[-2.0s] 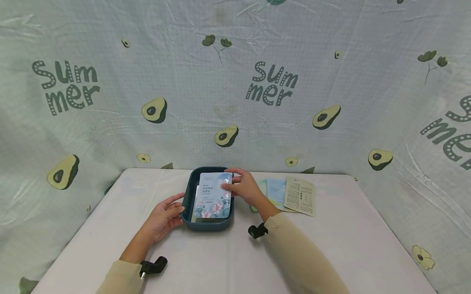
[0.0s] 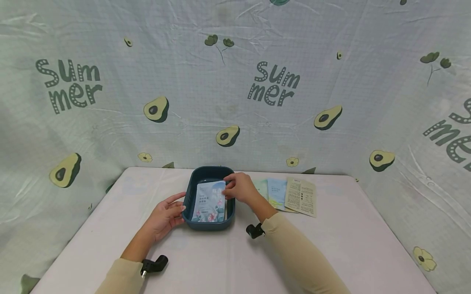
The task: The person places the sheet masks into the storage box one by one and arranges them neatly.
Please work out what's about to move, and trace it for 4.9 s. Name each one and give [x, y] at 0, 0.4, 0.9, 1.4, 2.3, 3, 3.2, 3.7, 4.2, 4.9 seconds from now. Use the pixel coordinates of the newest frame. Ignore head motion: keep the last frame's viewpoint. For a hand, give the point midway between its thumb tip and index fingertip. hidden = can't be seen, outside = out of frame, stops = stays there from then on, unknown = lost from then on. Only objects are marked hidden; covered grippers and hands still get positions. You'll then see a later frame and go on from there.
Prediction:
right hand: [220, 186] [223, 188] [236, 186] [251, 187] [272, 189] [290, 184] [294, 182] [299, 181] [304, 180] [303, 184]

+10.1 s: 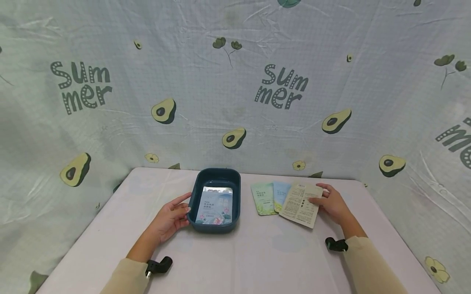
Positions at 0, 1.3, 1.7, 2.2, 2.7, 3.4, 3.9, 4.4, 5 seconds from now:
cream sheet mask with printed text: [301, 204] [289, 212] [281, 216] [271, 219] [259, 216] [246, 209] [236, 205] [228, 199] [220, 196]
right hand: [309, 191] [297, 197] [288, 199] [277, 201] [266, 197] [253, 191] [243, 186] [236, 181] [228, 178]

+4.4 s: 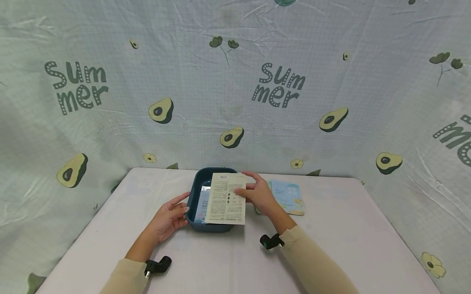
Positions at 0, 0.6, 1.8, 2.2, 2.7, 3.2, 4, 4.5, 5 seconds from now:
cream sheet mask with printed text: [227, 198] [218, 195] [215, 200] [214, 200] [214, 200] [214, 204] stops
right hand: [234, 180] [227, 177] [223, 182] [223, 182] [224, 182] [228, 185] [247, 184] [256, 186] [267, 186]

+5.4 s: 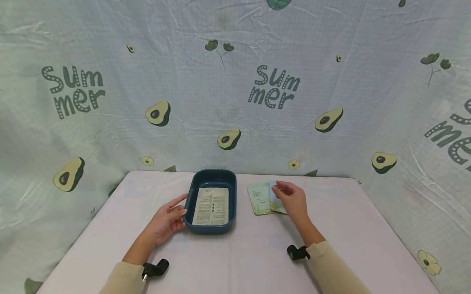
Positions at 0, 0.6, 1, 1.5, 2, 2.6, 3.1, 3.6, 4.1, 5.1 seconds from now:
right hand: [270, 185] [279, 183] [284, 182] [286, 181] [284, 184] [284, 187] stops

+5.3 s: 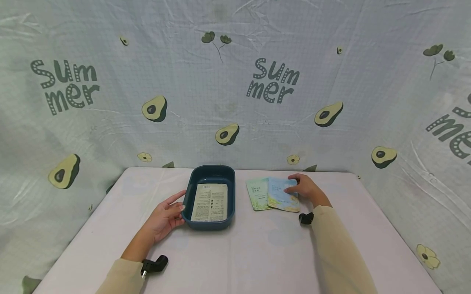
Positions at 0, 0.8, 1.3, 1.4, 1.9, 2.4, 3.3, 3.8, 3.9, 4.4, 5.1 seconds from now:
blue sheet mask with yellow flowers: [283, 194] [284, 194] [283, 195] [283, 195] [283, 197] [283, 200] [281, 205] [276, 210] [274, 210] [267, 213] [254, 213]
right hand: [283, 184] [285, 183] [285, 184] [285, 184] [285, 185] [286, 187] [283, 192] [278, 195] [277, 196] [270, 198] [257, 197]

